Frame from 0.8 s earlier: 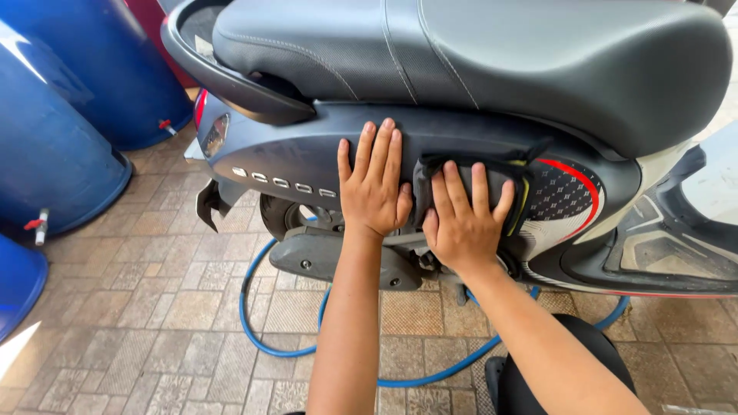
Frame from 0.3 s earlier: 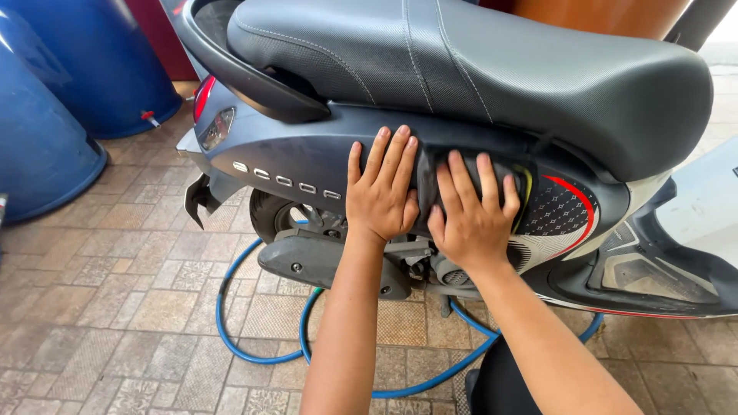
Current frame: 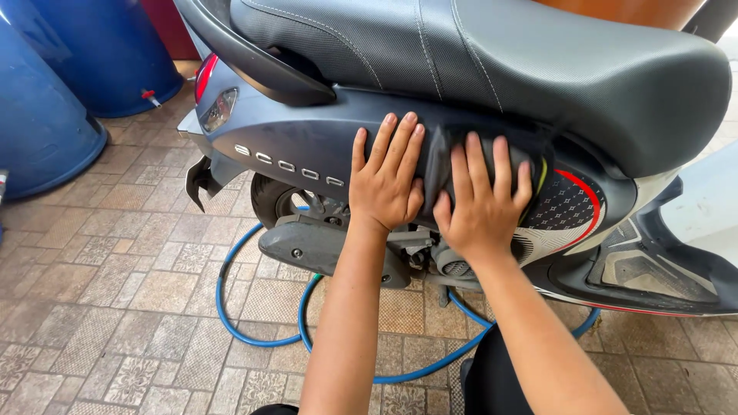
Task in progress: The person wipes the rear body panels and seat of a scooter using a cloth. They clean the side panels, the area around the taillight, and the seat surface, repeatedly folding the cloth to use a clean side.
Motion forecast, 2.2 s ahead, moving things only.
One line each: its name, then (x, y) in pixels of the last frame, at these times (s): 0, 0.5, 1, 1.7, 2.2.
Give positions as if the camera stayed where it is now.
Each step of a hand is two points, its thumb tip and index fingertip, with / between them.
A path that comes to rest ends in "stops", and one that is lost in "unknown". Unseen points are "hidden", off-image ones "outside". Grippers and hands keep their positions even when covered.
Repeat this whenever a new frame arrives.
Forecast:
dark gray cleaning cloth: (484, 169) (485, 159) (544, 197) (567, 209) (590, 209)
left hand: (419, 175)/(423, 124) (419, 175)/(422, 124) (443, 186)/(426, 126) (520, 193)/(529, 145) (542, 191)/(546, 141)
right hand: (442, 191)/(451, 145) (438, 179)/(447, 133) (509, 214)/(554, 179) (549, 221)/(568, 188) (560, 218)/(601, 191)

